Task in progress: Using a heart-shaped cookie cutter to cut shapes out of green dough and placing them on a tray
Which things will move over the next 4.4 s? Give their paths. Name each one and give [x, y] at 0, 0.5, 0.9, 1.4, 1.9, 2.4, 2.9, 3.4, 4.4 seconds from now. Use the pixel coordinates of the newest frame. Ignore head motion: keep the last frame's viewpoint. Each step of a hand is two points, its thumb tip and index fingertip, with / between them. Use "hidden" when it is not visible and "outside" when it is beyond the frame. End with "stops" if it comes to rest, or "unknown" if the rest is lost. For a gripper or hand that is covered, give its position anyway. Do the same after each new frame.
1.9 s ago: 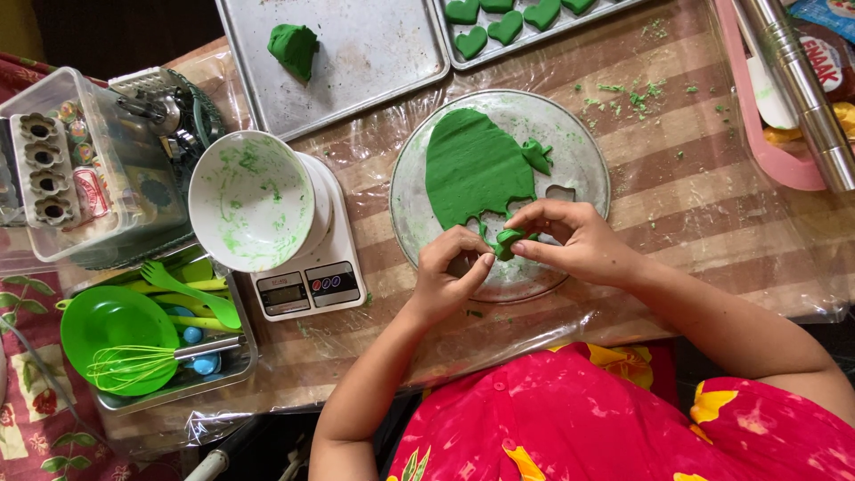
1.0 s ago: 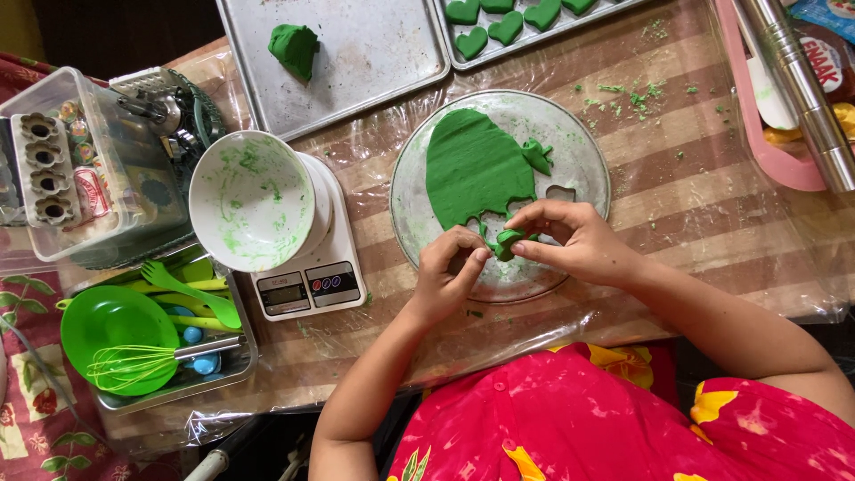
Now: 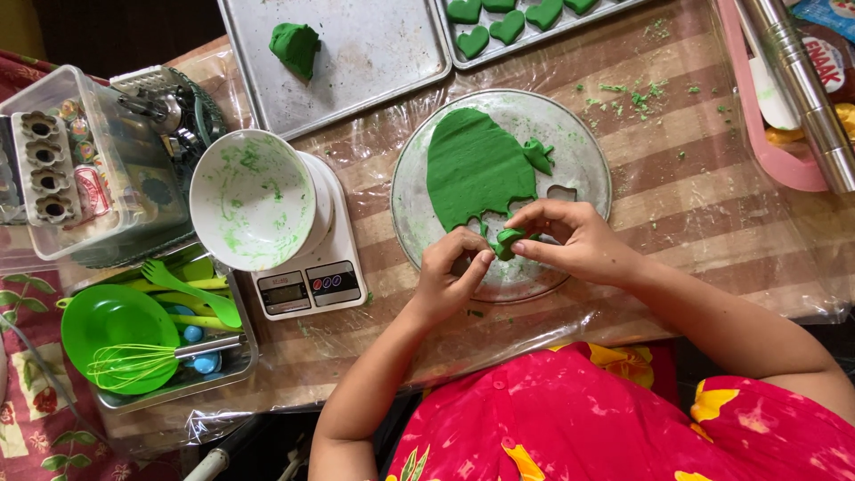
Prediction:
left hand: [490, 250]/[490, 257] [490, 253]/[486, 244] [497, 252]/[492, 236] [494, 248]/[486, 233] [496, 250]/[487, 231] [497, 251]/[488, 232] [496, 252]/[489, 233] [498, 253]/[490, 231] [497, 251]/[490, 241]

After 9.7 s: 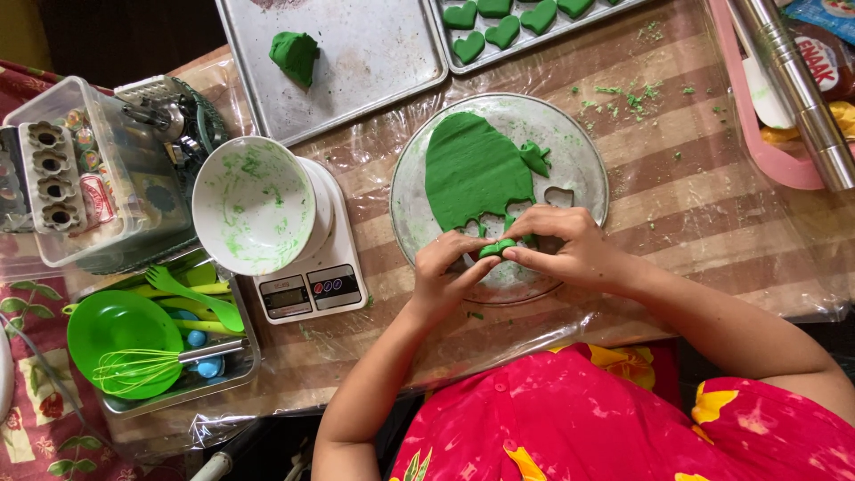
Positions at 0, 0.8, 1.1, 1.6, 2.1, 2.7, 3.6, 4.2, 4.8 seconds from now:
green heart-shaped dough piece: [497, 249] [497, 249] [497, 249] [497, 249] [497, 249] [498, 248] [503, 250] [583, 119] hidden
left hand: [497, 257]/[491, 241] [497, 257]/[492, 241] [497, 256]/[492, 241] [497, 256]/[492, 242] [496, 257]/[492, 242] [495, 256]/[489, 235] [499, 260]/[491, 253] [491, 266]/[489, 265] [487, 251]/[485, 254]
right hand: [509, 251]/[501, 244] [508, 250]/[502, 243] [508, 251]/[502, 244] [508, 251]/[502, 244] [509, 251]/[502, 244] [508, 253]/[503, 244] [510, 252]/[504, 242] [595, 100]/[594, 91] unknown

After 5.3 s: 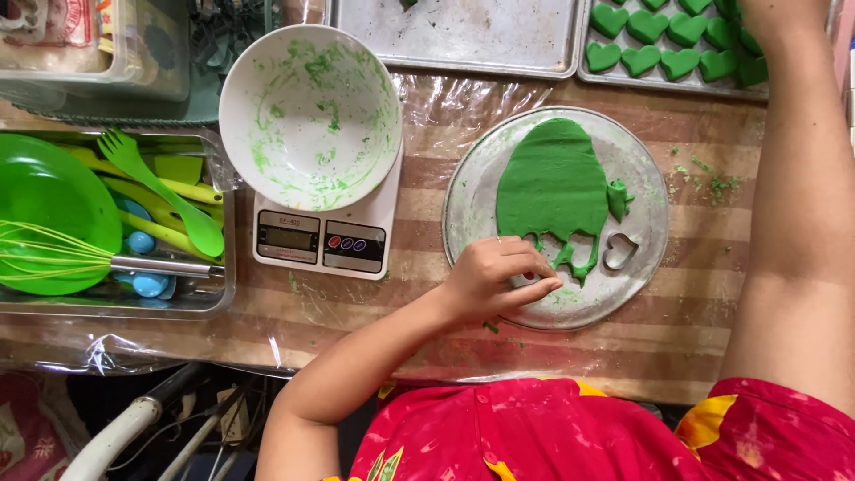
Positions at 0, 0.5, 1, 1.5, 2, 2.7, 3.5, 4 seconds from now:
metal heart-shaped cookie cutter: [620, 251] [620, 251] [620, 251] [591, 225] [524, 217] [523, 218] [525, 217] [535, 220]
left hand: [558, 279]/[553, 280] [559, 279]/[556, 279] [544, 251]/[542, 200] [477, 207]/[506, 173] [494, 209]/[511, 197] [492, 207]/[504, 201] [505, 207]/[509, 196] [507, 238]/[520, 210]

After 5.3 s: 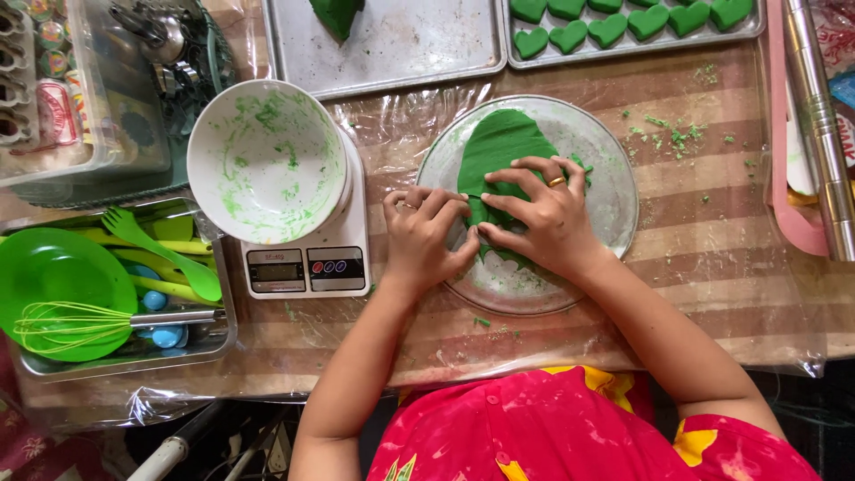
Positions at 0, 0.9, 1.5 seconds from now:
left hand: [470, 230]/[466, 217] [461, 215]/[462, 204] [463, 213]/[461, 204]

